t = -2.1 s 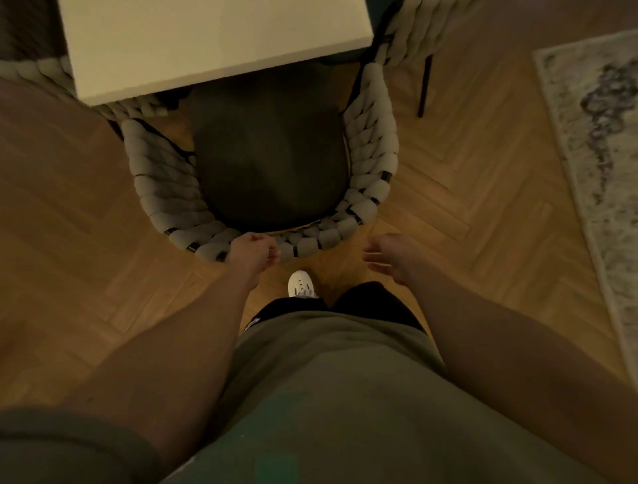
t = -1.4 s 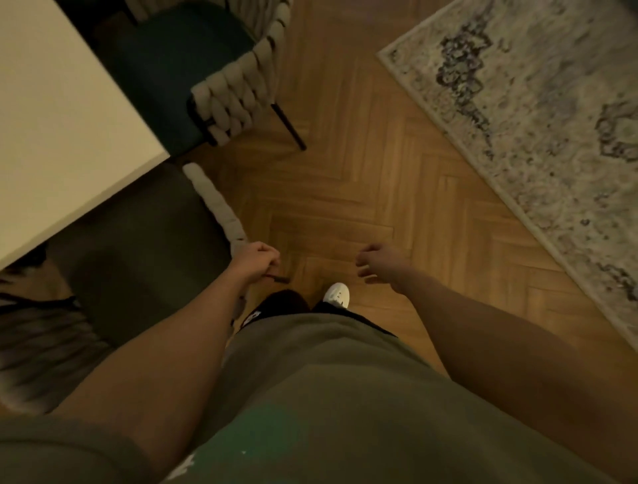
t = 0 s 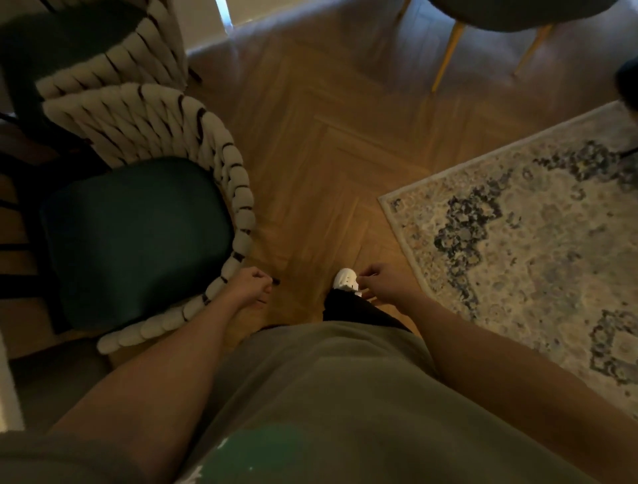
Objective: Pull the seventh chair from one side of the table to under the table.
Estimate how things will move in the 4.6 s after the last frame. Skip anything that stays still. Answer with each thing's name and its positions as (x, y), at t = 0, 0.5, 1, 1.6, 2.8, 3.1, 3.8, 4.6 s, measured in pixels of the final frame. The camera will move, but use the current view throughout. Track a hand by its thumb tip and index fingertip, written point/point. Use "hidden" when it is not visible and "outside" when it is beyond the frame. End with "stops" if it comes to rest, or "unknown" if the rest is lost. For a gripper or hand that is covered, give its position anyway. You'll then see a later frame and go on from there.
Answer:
woven-back chair with green seat: (148, 232) (148, 232) (148, 232) (160, 224) (137, 226) (121, 235) (109, 244) (110, 240)
left hand: (268, 278)/(270, 282) (279, 215)/(282, 214) (257, 194)/(263, 197) (241, 204)/(250, 204) (205, 218)/(209, 227) (180, 223)/(186, 235) (155, 232)/(167, 247) (149, 229)/(162, 246)
right hand: (358, 278)/(359, 280) (339, 176)/(339, 178) (264, 133)/(265, 138) (208, 130)/(222, 134) (179, 130)/(180, 134) (155, 139)/(154, 142) (123, 147)/(130, 151) (129, 146)/(133, 147)

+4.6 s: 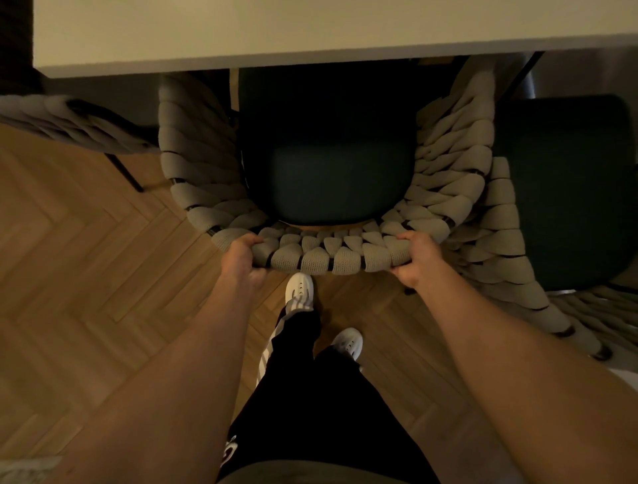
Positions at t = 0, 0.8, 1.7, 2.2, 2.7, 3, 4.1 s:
woven-back chair with green seat: (327, 160) (328, 157) (345, 151) stops
woven-back chair with green seat: (568, 208) (568, 208) (568, 208) (568, 208) (568, 208) (573, 208) (611, 208)
left hand: (268, 240)/(257, 240) (260, 249)/(256, 252) (446, 362)/(443, 360) (571, 392)/(561, 386) (606, 340)/(582, 340) (596, 336)/(565, 338) (618, 319)/(591, 309)
right hand: (394, 239)/(398, 236) (406, 249)/(409, 249) (563, 440)/(553, 427) outside outside outside outside

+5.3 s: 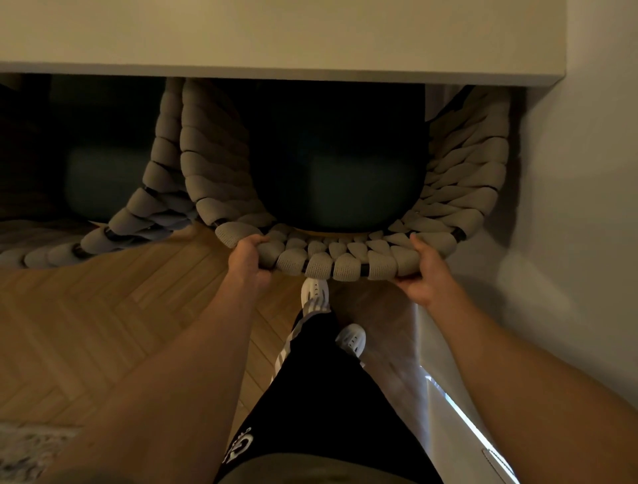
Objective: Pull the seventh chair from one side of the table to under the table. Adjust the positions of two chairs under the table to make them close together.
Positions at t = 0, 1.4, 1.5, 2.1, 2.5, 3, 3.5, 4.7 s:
woven-back chair with green seat: (103, 160) (103, 160) (103, 160) (88, 160) (99, 165) (101, 167) (110, 167) (96, 171)
woven-back chair with green seat: (341, 168) (336, 175) (336, 175) (310, 172) stops
left hand: (272, 238)/(260, 239) (238, 302)/(237, 304) (225, 312)/(226, 315) (135, 239)/(119, 205) (110, 237)/(119, 207) (118, 239)/(120, 205) (47, 260)/(49, 246) (123, 241)/(125, 227)
right hand: (403, 236)/(400, 243) (386, 301)/(385, 297) (366, 306)/(364, 303) (199, 244)/(213, 209) (213, 231)/(224, 195) (218, 235)/(225, 198) (223, 246)/(238, 217) (225, 250)/(242, 222)

